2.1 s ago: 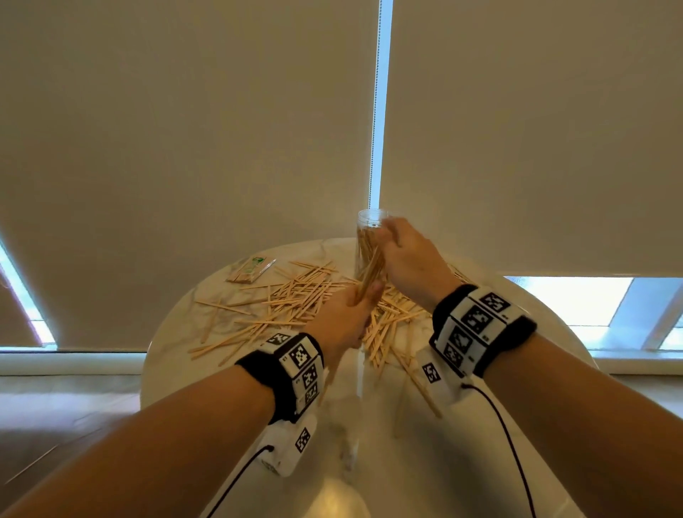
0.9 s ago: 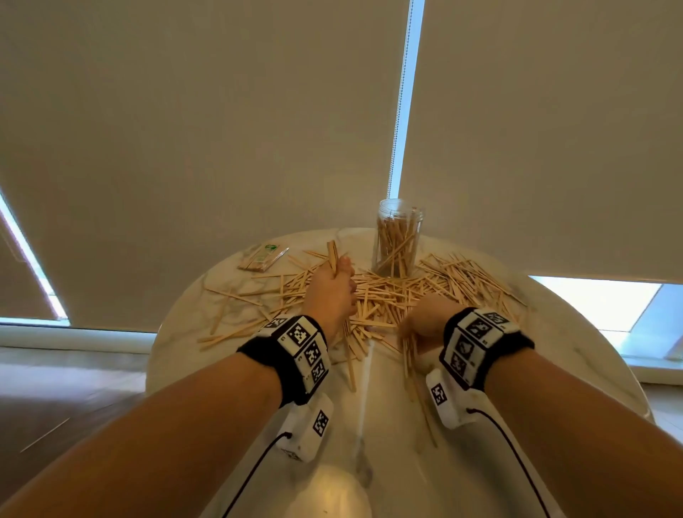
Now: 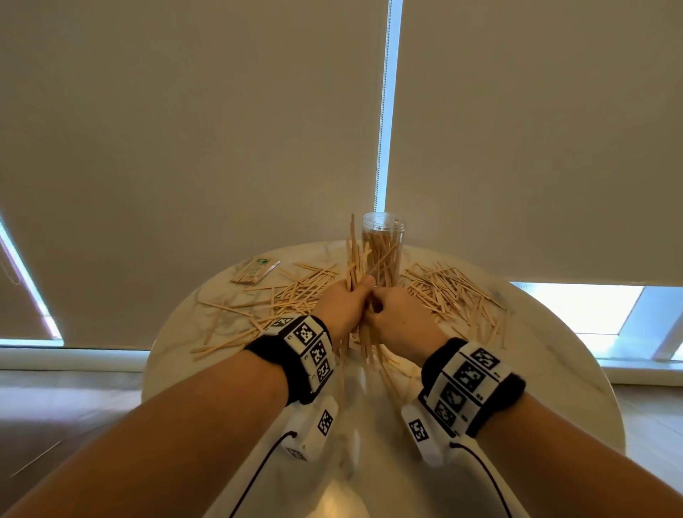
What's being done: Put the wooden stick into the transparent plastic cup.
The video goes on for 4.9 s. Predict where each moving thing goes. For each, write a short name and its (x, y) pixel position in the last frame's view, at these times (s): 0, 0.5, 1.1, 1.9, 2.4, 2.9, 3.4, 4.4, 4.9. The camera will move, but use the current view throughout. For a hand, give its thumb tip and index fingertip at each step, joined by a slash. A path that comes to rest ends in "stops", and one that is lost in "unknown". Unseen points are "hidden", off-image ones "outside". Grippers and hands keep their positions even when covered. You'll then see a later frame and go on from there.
bundle of wooden sticks: (359, 290) (336, 282) (367, 305) (327, 282) (362, 283) (379, 311) (335, 281) (350, 276) (367, 299)
left hand: (373, 271)/(372, 296) (348, 268)/(352, 277) (389, 296)/(385, 308) (328, 244)/(331, 258) (387, 284)/(371, 303) (410, 315)/(394, 324) (339, 238)/(340, 258) (368, 255)/(372, 266) (363, 250)/(374, 273)
right hand: (361, 313)/(357, 311) (362, 294)/(363, 303) (374, 210)/(365, 208) (347, 360)/(354, 355) (413, 208)/(407, 217) (386, 244)/(380, 273) (349, 364)/(361, 332) (354, 311)/(360, 326) (368, 323)/(379, 330)

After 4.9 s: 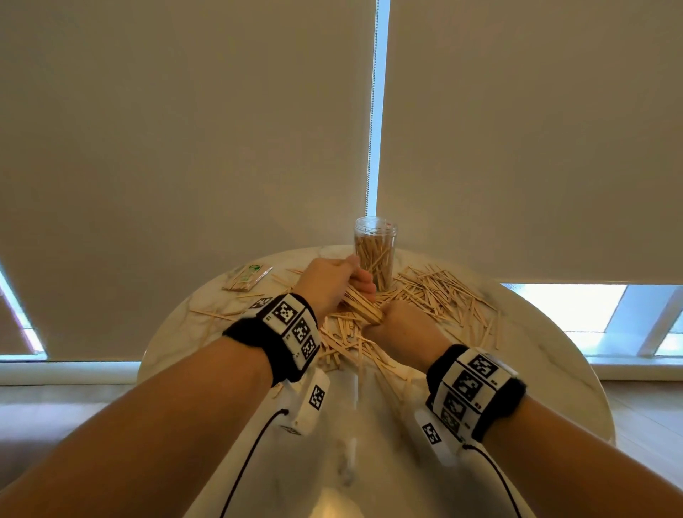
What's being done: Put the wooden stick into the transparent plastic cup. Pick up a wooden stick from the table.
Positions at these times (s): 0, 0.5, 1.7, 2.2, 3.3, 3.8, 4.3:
bundle of wooden sticks: (361, 303) (374, 297) (379, 217) (387, 230) (378, 242) (377, 251) (373, 256)
left hand: (356, 255)/(368, 277) (364, 263)/(358, 285) (390, 241)/(346, 210) (386, 248)/(359, 218) (382, 251)/(357, 219) (381, 251)/(358, 219) (382, 261)/(340, 235)
right hand: (362, 327)/(373, 334) (375, 308)/(386, 306) (377, 210)/(400, 198) (387, 232)/(395, 217) (364, 218)/(384, 214) (373, 228)/(369, 228) (365, 208)/(374, 219)

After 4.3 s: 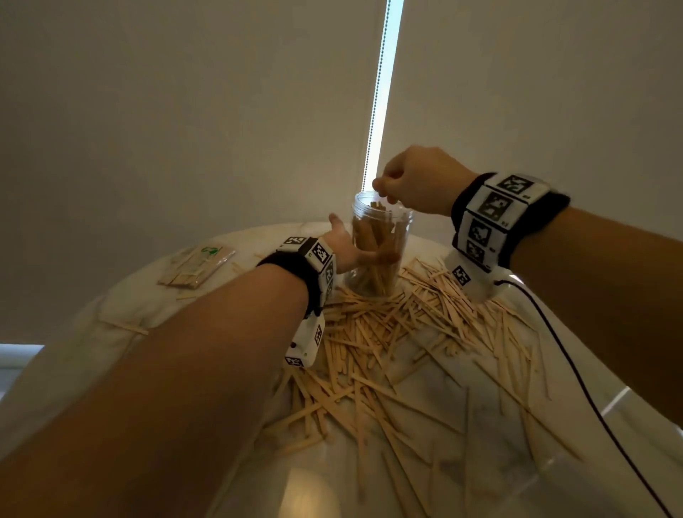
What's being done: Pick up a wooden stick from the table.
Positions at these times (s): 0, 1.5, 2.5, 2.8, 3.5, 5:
bundle of wooden sticks: hidden (281, 423) (303, 418) (313, 380) (316, 308) (314, 288)
left hand: (392, 258)/(332, 214) (300, 414)/(280, 390) (316, 333)/(302, 365) (334, 326)/(347, 349) (326, 273)/(333, 288) (328, 251)/(339, 283)
right hand: (375, 178)/(385, 194) (367, 420)/(392, 396) (420, 406)/(424, 410) (404, 363)/(402, 365) (372, 297)/(367, 285) (330, 383)/(345, 388)

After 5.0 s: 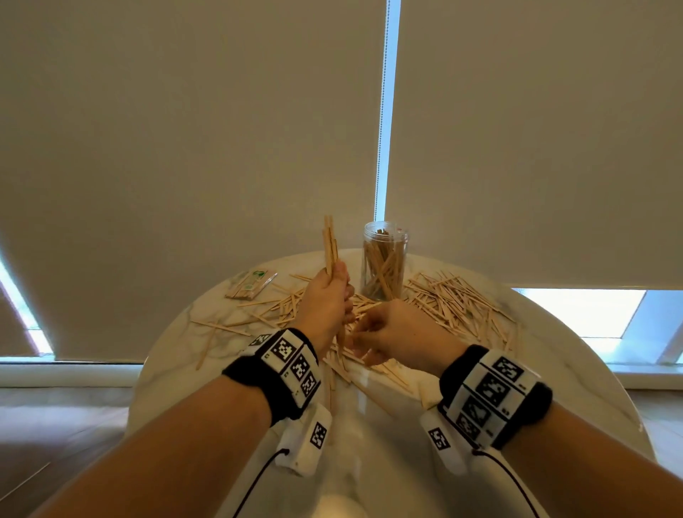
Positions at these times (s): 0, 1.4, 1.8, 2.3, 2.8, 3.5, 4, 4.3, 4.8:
bundle of wooden sticks: (335, 283) hidden (298, 338) (322, 337) (323, 335) (330, 303) (338, 300) (318, 286) (311, 297)
left hand: (343, 260)/(351, 280) (303, 376)/(296, 372) (306, 325)/(309, 330) (329, 316)/(327, 327) (330, 314)/(335, 328) (361, 278)/(350, 308) (339, 279)/(346, 284) (323, 262)/(327, 268) (308, 257)/(317, 273)
right hand: (347, 339)/(358, 345) (369, 370)/(381, 356) (383, 360)/(388, 358) (391, 370)/(393, 368) (397, 375)/(399, 377) (389, 305)/(381, 312) (348, 325)/(342, 322) (348, 350)/(349, 355) (352, 356)/(354, 357)

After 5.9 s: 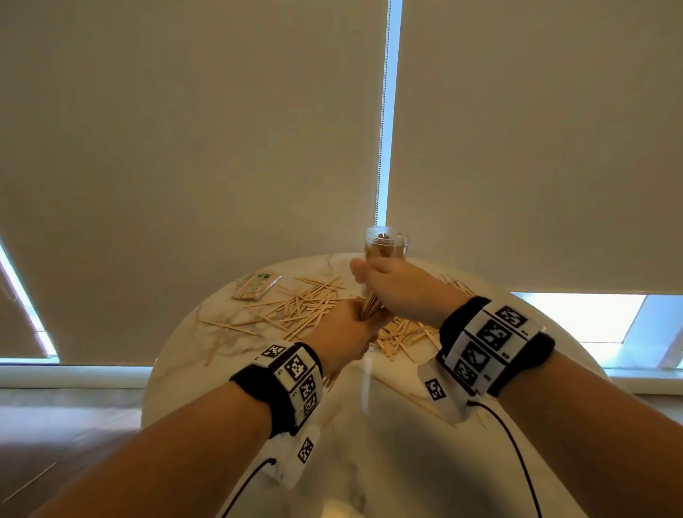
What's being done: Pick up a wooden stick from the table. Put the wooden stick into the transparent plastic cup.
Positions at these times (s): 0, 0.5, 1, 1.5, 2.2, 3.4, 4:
bundle of wooden sticks: (365, 313) (344, 296) (368, 311) (386, 316) (381, 290) (387, 243) (388, 256)
left hand: (394, 309)/(381, 325) (345, 273)/(358, 289) (348, 256)/(368, 268) (392, 286)/(377, 309) (373, 264)/(391, 302) (396, 263)/(369, 227) (397, 262)/(367, 230)
right hand: (353, 256)/(352, 275) (344, 341)/(346, 339) (372, 335)/(387, 348) (378, 330)/(390, 329) (379, 280)/(400, 300) (383, 234)/(391, 231) (377, 229)/(380, 231)

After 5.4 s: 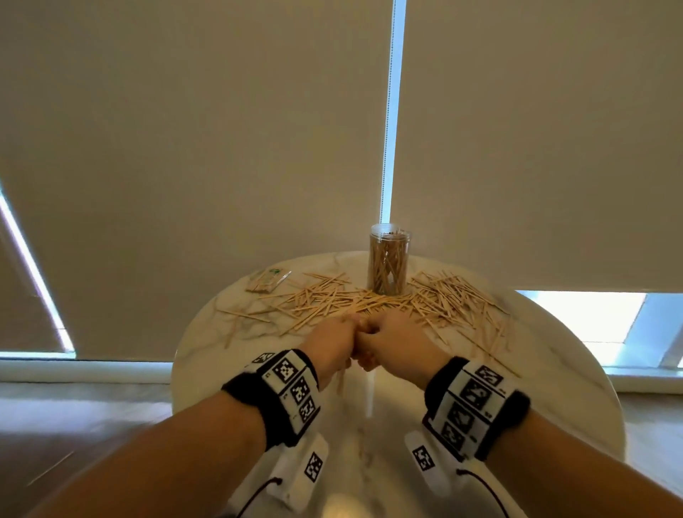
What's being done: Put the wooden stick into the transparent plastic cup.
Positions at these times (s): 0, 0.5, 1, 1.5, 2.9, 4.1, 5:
bundle of wooden sticks: hidden hidden hidden hidden (330, 325) (373, 271) (381, 283)
left hand: (358, 315)/(372, 341) (251, 299)/(230, 293) (325, 308)/(311, 315) (350, 325)/(330, 319) (326, 323)/(330, 336) (378, 261)/(389, 271) (382, 248)/(395, 270)
right hand: (355, 338)/(356, 356) (494, 308)/(508, 310) (432, 311)/(438, 322) (402, 341)/(428, 344) (425, 336)/(425, 338) (381, 251)/(379, 256) (384, 234)/(378, 234)

